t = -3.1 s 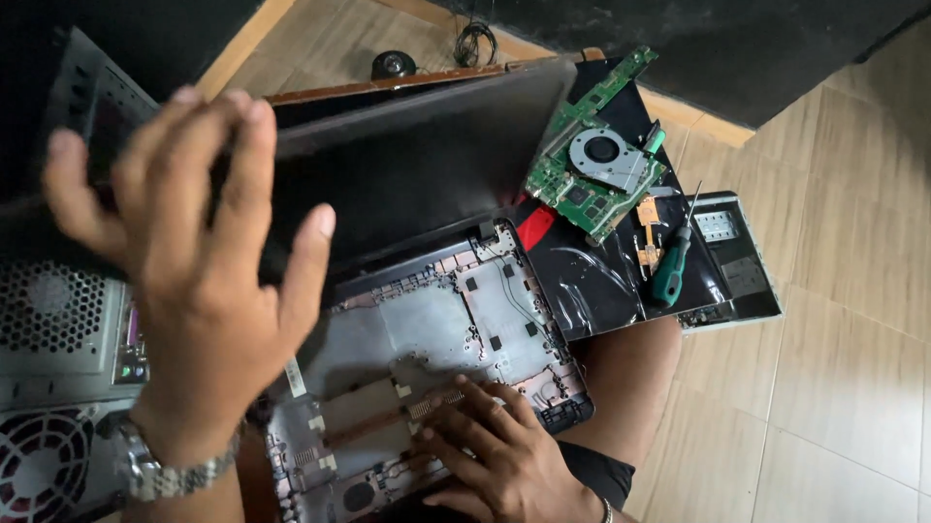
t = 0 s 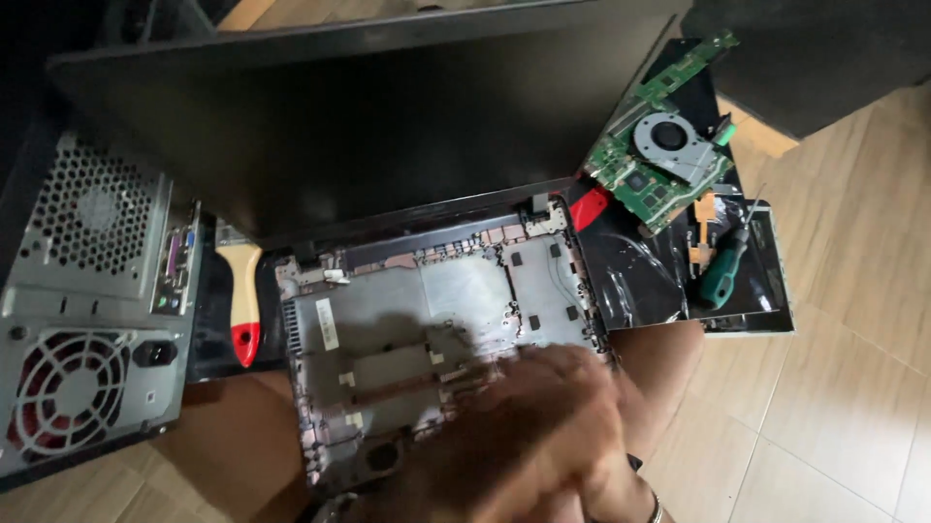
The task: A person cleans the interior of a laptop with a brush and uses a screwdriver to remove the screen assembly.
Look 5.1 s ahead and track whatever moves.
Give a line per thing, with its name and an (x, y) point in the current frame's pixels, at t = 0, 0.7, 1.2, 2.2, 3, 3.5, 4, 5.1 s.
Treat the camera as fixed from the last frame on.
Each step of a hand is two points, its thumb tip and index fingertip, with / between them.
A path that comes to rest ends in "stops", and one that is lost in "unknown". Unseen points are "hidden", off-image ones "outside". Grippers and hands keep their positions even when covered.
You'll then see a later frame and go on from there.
green-handled screwdriver: (729, 259) (729, 259) (739, 253) (816, 323) (627, 351) (575, 364) (699, 265) (627, 187)
left hand: (548, 487)/(534, 402) (521, 434)/(513, 340) (521, 426)/(514, 339) (522, 427)/(510, 341) (519, 422)/(498, 353) (485, 422)/(493, 411) (509, 429)/(484, 392) (514, 445)/(491, 382)
right hand: (528, 413)/(510, 387) (571, 383)/(606, 347) (697, 282)/(755, 262) (893, 370)/(929, 340) (686, 334)/(709, 301) (605, 379)/(658, 306) (686, 285)/(823, 222) (612, 207)/(643, 179)

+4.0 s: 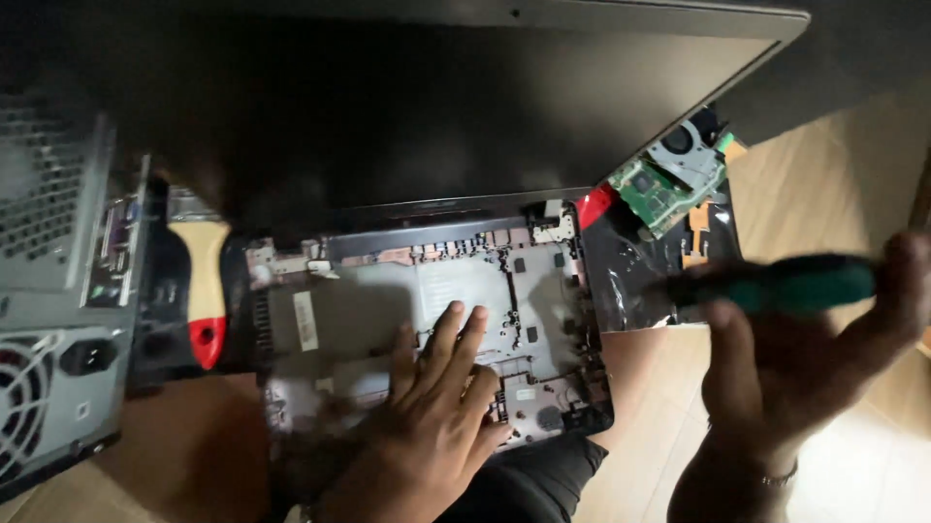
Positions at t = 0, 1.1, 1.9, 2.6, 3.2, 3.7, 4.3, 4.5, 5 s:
open laptop with stripped base: (415, 230) (412, 229) (416, 229) (417, 231) (416, 232) (420, 233) (430, 230) (435, 234) (450, 237)
green-handled screwdriver: (749, 286) (664, 192) (649, 184) (638, 181) (636, 179) (656, 171) (655, 198) (671, 207) (668, 186)
left hand: (507, 434)/(484, 395) (507, 448)/(488, 384) (505, 433)/(490, 390) (505, 431)/(492, 396) (507, 432)/(491, 401) (507, 439)/(486, 390) (468, 102)/outside (465, 95)/outside (478, 126)/outside
right hand: (715, 300)/(893, 256) (640, 211)/(675, 183) (633, 190)/(707, 144) (665, 183)/(696, 121) (673, 183)/(686, 124) (653, 178)/(699, 130) (669, 202)/(683, 156) (657, 201)/(712, 170) (697, 185)/(728, 140)

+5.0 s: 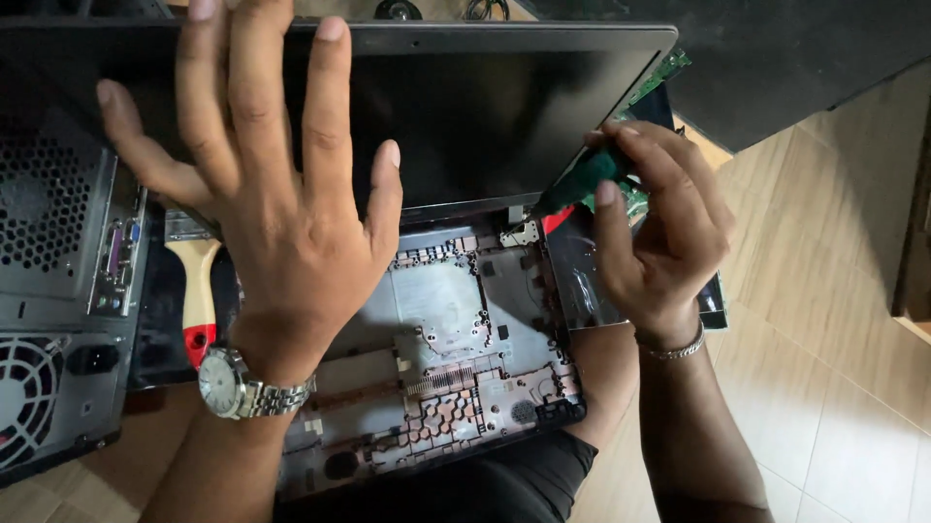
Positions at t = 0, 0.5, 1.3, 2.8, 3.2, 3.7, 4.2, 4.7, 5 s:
open laptop with stripped base: (406, 240) (385, 233) (382, 240) (376, 248) (378, 252) (380, 247) stops
green-handled screwdriver: (575, 182) (576, 174) (562, 177) (561, 181) (571, 175) (584, 172) (575, 212) (510, 312) (500, 311)
left hand: (390, 137)/(332, 25) (339, 104)/(349, 49) (302, 116)/(305, 55) (339, 119)/(298, 33) (347, 122)/(292, 20) (325, 117)/(351, 112) (360, 128)/(344, 156) (341, 115)/(331, 167) (330, 111)/(328, 168)
right hand: (604, 179)/(621, 139) (574, 184)/(602, 144) (570, 192)/(596, 135) (582, 190)/(587, 140) (571, 184)/(586, 134) (586, 174)/(624, 123) (598, 206)/(634, 172) (549, 314)/(560, 295) (521, 258)/(524, 250)

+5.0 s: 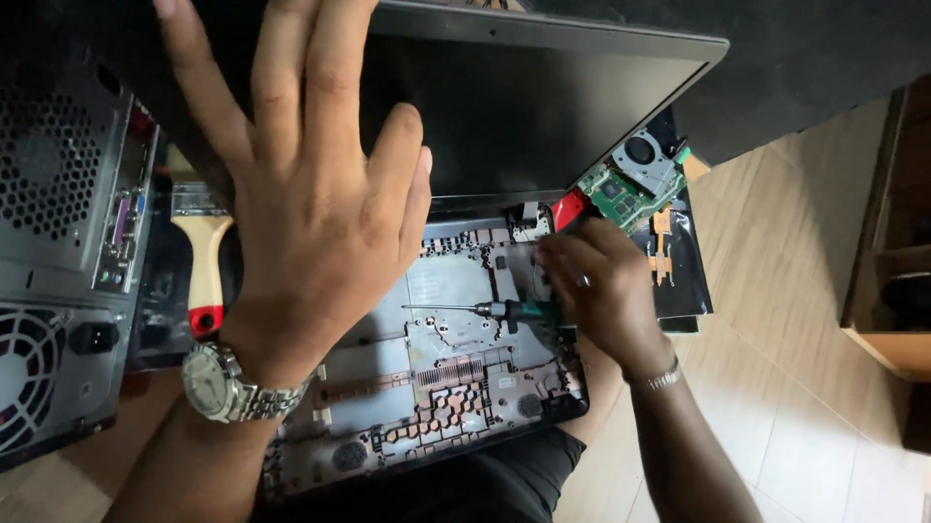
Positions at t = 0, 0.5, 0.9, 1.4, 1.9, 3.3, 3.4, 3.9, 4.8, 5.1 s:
open laptop with stripped base: (432, 230) (426, 235) (430, 234) (431, 236) (430, 237) (438, 228) (443, 228) (456, 226) (375, 242) (362, 242)
green-handled screwdriver: (512, 309) (512, 309) (512, 309) (512, 309) (512, 309) (512, 309) (512, 309) (512, 309) (521, 310) (547, 281)
left hand: (393, 94)/(384, 152) (381, 94)/(388, 157) (388, 94)/(389, 153) (392, 99)/(390, 150) (393, 98)/(394, 143) (433, 133)/(385, 142) (432, 132)/(386, 148) (434, 128)/(391, 131) (250, 92)/outside (219, 175)/(183, 113)
right hand: (541, 256)/(544, 247) (526, 223)/(535, 242) (526, 225)/(527, 237) (525, 222)/(526, 233) (521, 221)/(525, 238) (620, 270)/(616, 270) (622, 268)/(622, 272) (615, 281)/(625, 284) (553, 331)/(566, 297) (578, 299)/(610, 256)

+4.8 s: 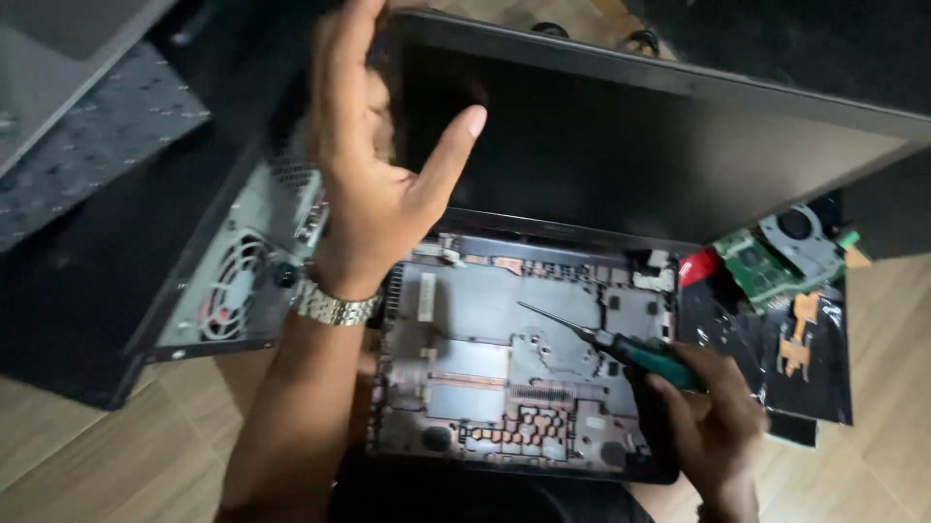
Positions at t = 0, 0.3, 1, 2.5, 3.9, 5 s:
open laptop with stripped base: (538, 247) (513, 246) (497, 235) (484, 187) (487, 242) (498, 247)
green-handled screwdriver: (628, 350) (672, 327) (602, 271) (476, 207) (405, 191) (404, 201)
left hand: (475, 106)/(390, 8) (417, 166)/(403, 112) (464, 254)/(388, 149) (431, 196)/(408, 210) (428, 198)/(425, 188) (418, 196)/(428, 180)
right hand: (659, 380)/(683, 350) (704, 353)/(751, 319) (633, 284)/(688, 250) (475, 232)/(513, 158) (379, 205)/(388, 144) (384, 209)/(392, 159)

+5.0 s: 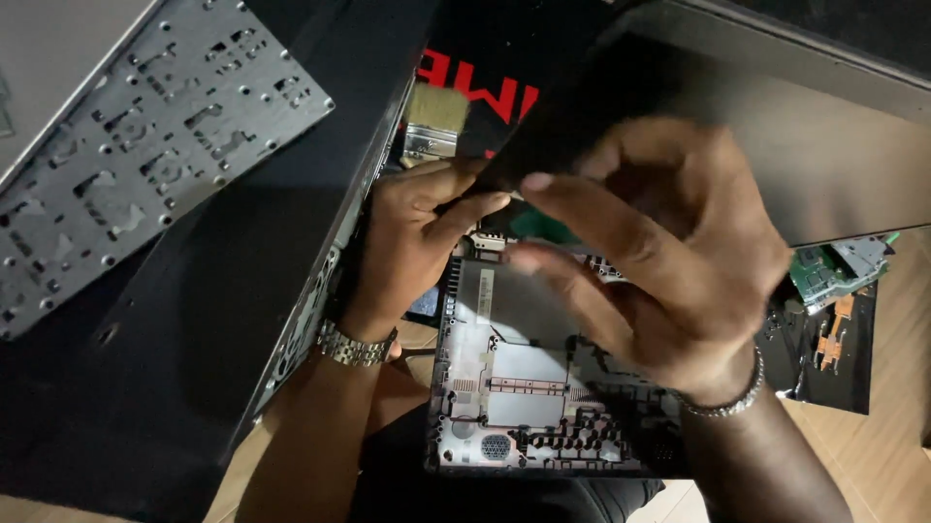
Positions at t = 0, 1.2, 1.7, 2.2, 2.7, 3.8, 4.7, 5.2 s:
open laptop with stripped base: (599, 264) (558, 267) (601, 252) (623, 255) (620, 245) (606, 261) (568, 310) (572, 264)
green-handled screwdriver: (535, 225) (503, 243) (528, 231) (544, 217) (544, 218) (562, 238) (555, 250) (526, 246)
left hand: (502, 197)/(511, 175) (497, 197)/(468, 223) (493, 202)/(498, 186) (501, 199)/(503, 177) (504, 200)/(509, 171) (505, 198)/(509, 164) (497, 203)/(493, 192) (497, 205)/(500, 187)
right hand: (524, 243)/(540, 177) (509, 272)/(524, 197) (530, 294)/(554, 140) (561, 235)/(553, 165) (551, 238)/(550, 162) (539, 244)/(569, 139) (544, 256)/(549, 181) (497, 271)/(515, 187)

